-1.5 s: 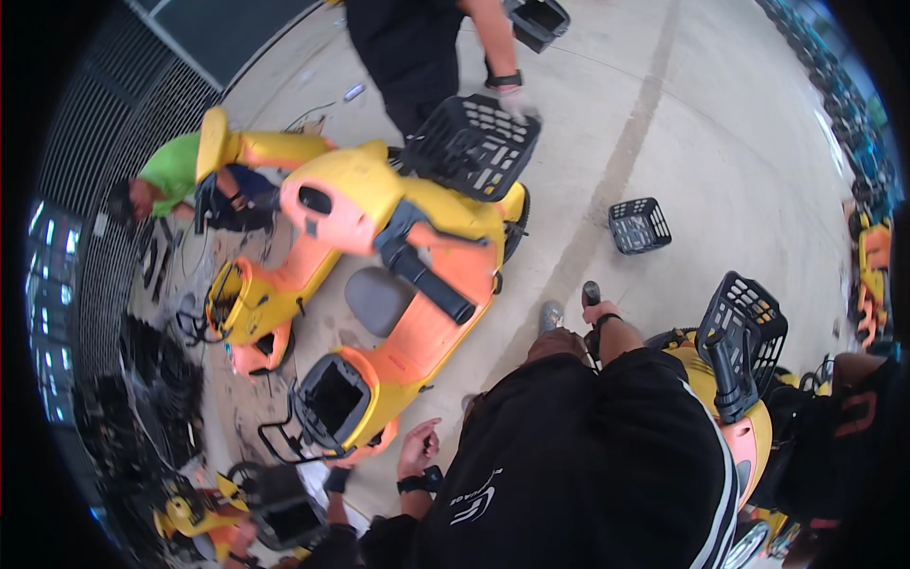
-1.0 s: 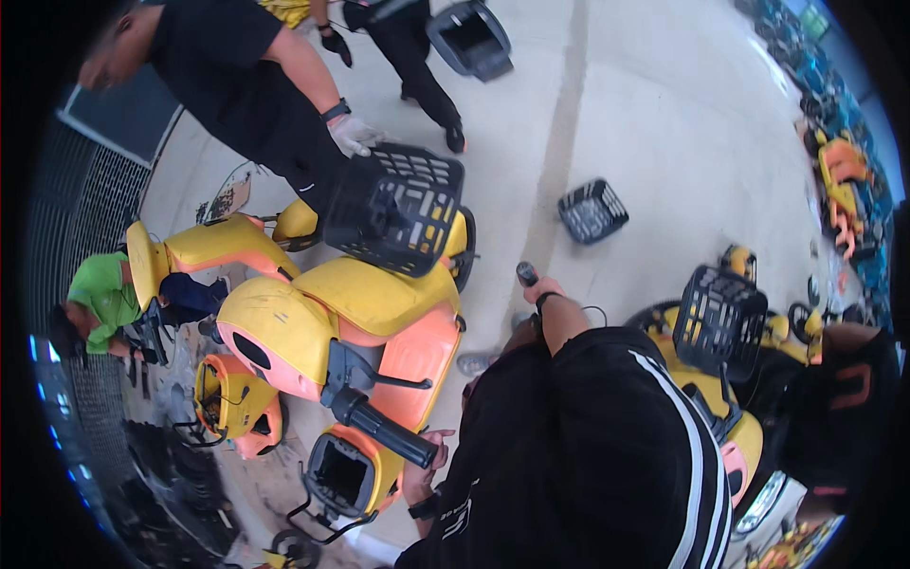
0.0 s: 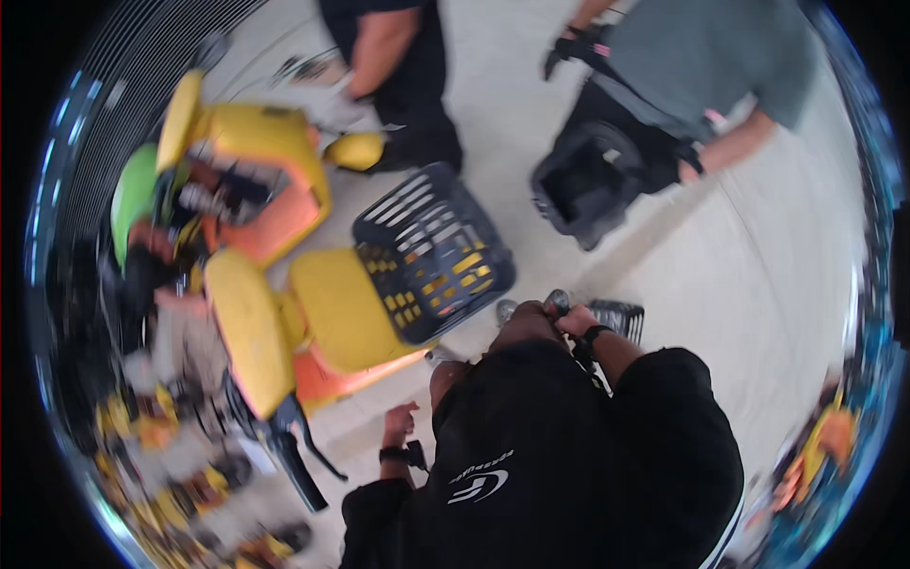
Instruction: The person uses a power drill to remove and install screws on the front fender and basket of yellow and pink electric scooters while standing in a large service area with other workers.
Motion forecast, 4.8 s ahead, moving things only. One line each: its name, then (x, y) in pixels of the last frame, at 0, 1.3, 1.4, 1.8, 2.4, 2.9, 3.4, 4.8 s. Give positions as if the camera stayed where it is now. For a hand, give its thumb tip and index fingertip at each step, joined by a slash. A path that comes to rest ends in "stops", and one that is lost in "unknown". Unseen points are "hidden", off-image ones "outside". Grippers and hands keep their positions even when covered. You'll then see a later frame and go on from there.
red cordless drill: (559, 303) (605, 431) (618, 439) (670, 484) (670, 506) (657, 517) (635, 516) (619, 505)
left hand: (414, 403)/(418, 411) (660, 299)/(658, 286) (673, 313)/(674, 299) (710, 419)/(705, 409) (673, 514)/(680, 498) (654, 523)/(666, 511) (631, 523)/(640, 510) (612, 511)/(620, 502)
right hand: (561, 327)/(568, 329) (594, 428)/(581, 431) (610, 435)/(597, 435) (675, 470)/(664, 488) (670, 487)/(652, 513) (668, 495)/(643, 523) (647, 498)/(623, 516) (631, 493)/(607, 503)

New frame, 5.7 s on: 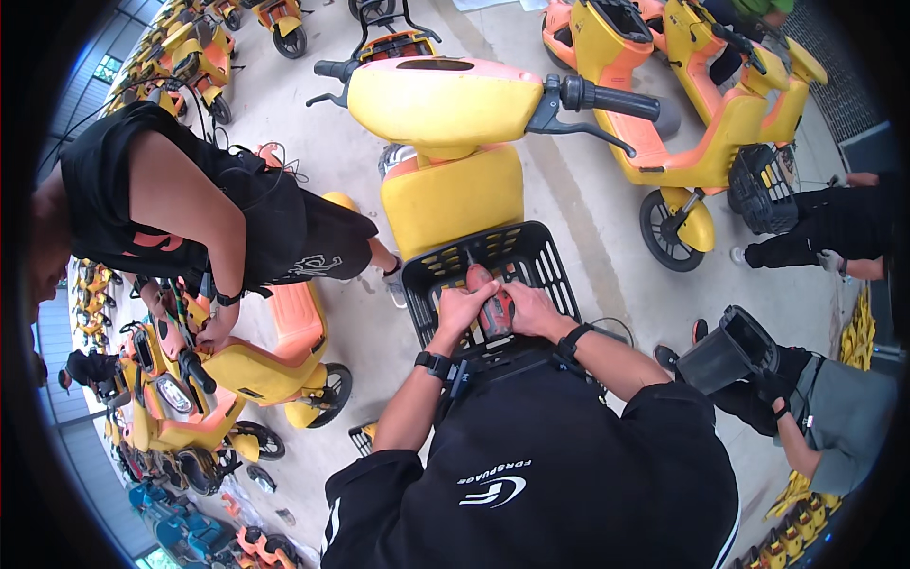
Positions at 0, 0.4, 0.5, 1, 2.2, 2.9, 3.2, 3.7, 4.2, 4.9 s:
red cordless drill: (491, 302) (490, 303) (490, 305) (489, 308) (474, 306) (487, 309) (485, 316) (488, 318) (502, 320) (510, 318)
left hand: (496, 287)/(481, 303) (497, 287)/(482, 308) (497, 289)/(483, 308) (463, 272)/(474, 298) (461, 250)/(465, 262) (460, 246)/(470, 261) (455, 256)/(468, 262) (459, 257)/(464, 271) (454, 272)/(459, 287) (436, 284)/(437, 310)
right hand: (507, 314)/(504, 290) (508, 315)/(507, 295) (508, 315)/(507, 295) (514, 310)/(509, 295) (507, 316)/(502, 301) (518, 314)/(510, 295) (518, 323)/(509, 303) (519, 332)/(509, 310) (531, 335)/(519, 310) (537, 332)/(526, 307)

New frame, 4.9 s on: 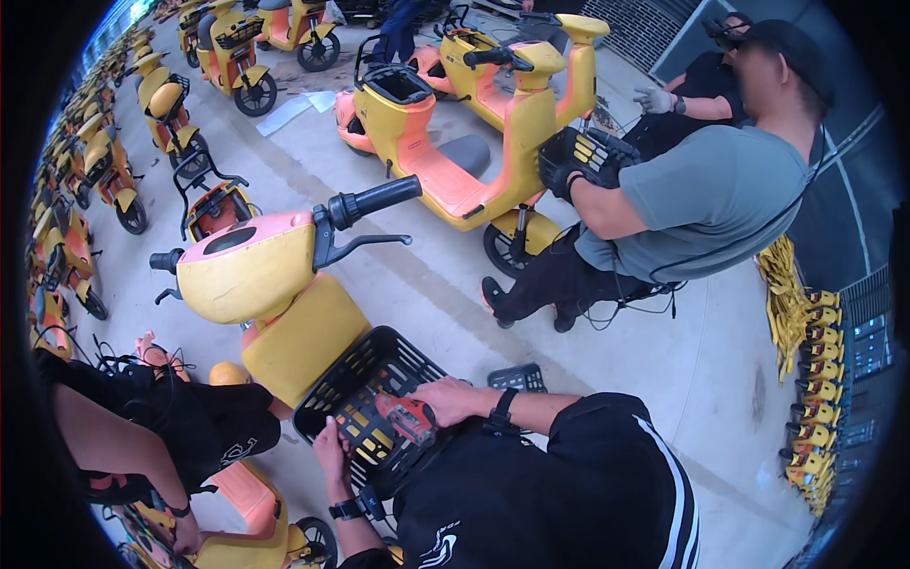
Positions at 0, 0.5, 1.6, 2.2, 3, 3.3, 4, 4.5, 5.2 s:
red cordless drill: (407, 417) (412, 398) (389, 399) (392, 407) (389, 403) (391, 401) (388, 405) stops
left hand: (330, 419)/(344, 440) (359, 421)/(368, 416) (369, 388)/(380, 412) (373, 392)/(384, 417) (371, 390)/(377, 416) (374, 388)/(382, 414) (371, 393)/(378, 409) (367, 394)/(377, 417) (370, 396)/(381, 418)
right hand: (437, 416)/(415, 400) (446, 398)/(423, 382) (416, 388)/(400, 378) (418, 396)/(399, 383) (417, 394)/(402, 382) (419, 394)/(403, 381) (416, 397)/(399, 384) stops

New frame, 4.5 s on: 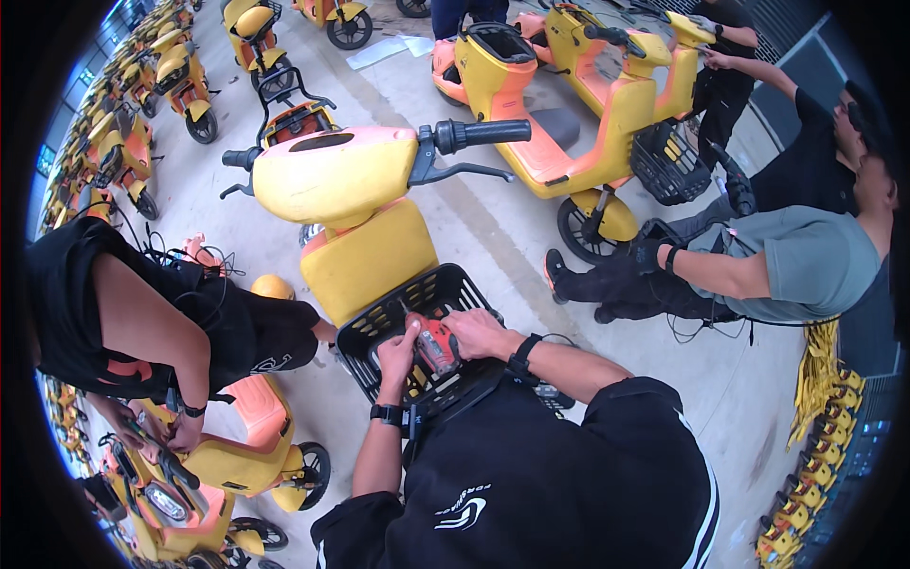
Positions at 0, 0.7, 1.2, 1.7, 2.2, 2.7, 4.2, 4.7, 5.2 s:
red cordless drill: (432, 343) (433, 345) (434, 341) (433, 343) (433, 342) (438, 342) (441, 366) (440, 355) (436, 359)
left hand: (416, 324)/(418, 350) (418, 327)/(423, 352) (421, 322)/(421, 346) (422, 323)/(421, 343) (419, 323)/(422, 348) (423, 318)/(428, 342) (387, 348)/(400, 351) (415, 347)/(426, 367) (415, 344)/(425, 372)
right hand: (461, 342)/(450, 326) (461, 344)/(448, 327) (462, 340)/(449, 322) (461, 341)/(449, 325) (461, 341)/(452, 327) (463, 338)/(454, 326) (472, 357)/(460, 346) (469, 346)/(456, 333) (466, 354)/(454, 341)

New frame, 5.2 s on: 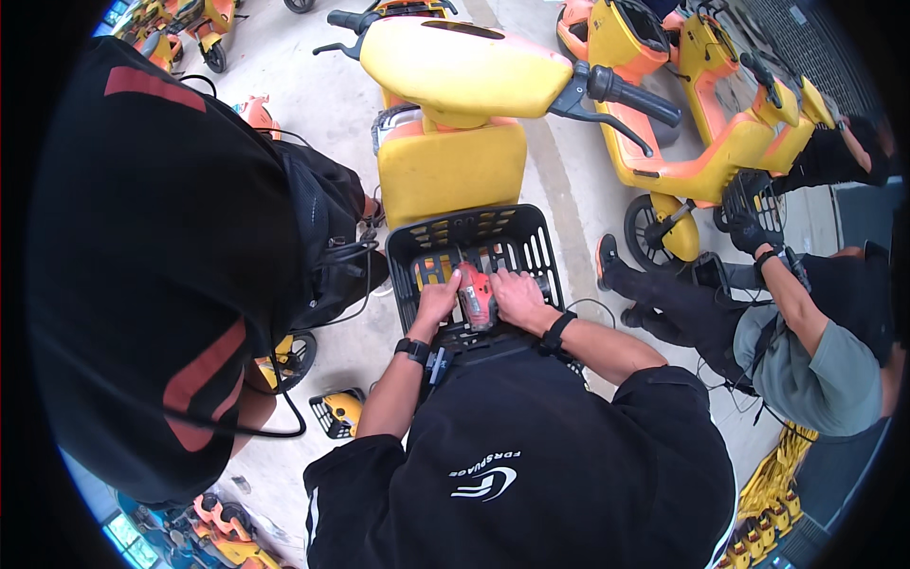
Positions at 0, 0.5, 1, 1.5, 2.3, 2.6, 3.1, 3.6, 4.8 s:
left hand: (462, 272)/(458, 304) (474, 274)/(453, 295) (477, 274)/(456, 295) (479, 271)/(458, 291) (490, 260)/(468, 280) (487, 264)/(463, 285) (487, 265)/(462, 285) (488, 264)/(463, 286) (470, 234)/(461, 254)

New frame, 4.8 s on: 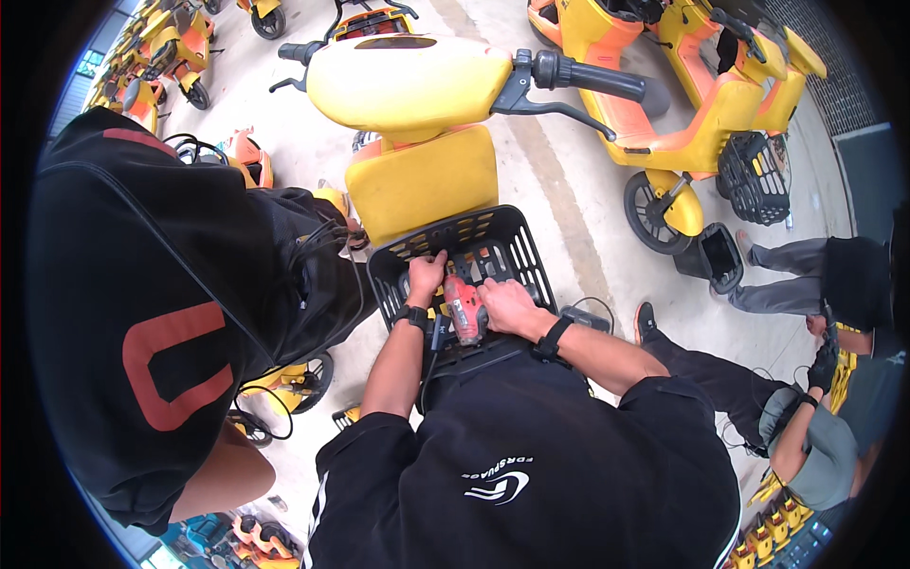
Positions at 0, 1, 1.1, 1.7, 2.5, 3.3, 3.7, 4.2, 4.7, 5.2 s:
red cordless drill: (465, 307) (481, 298) (478, 301) (472, 297) (646, 357) (589, 460) (570, 486) (613, 461) (645, 435) hidden
left hand: (448, 250)/(444, 269) (450, 251)/(444, 265) (452, 252)/(443, 264) (440, 254)/(447, 263) (430, 241)/(436, 254) (431, 234)/(428, 240) (480, 269)/(495, 275) (558, 380)/(557, 390) (563, 375)/(566, 385) (551, 371)/(555, 372)
right hand: (497, 313)/(489, 296) (512, 306)/(506, 290) (512, 306)/(507, 289) (505, 309)/(499, 293) (627, 389)/(647, 375) (522, 495)/(522, 505) (558, 491)/(554, 499) (604, 475)/(610, 477) (637, 448)/(639, 450) (600, 380)/(611, 375)

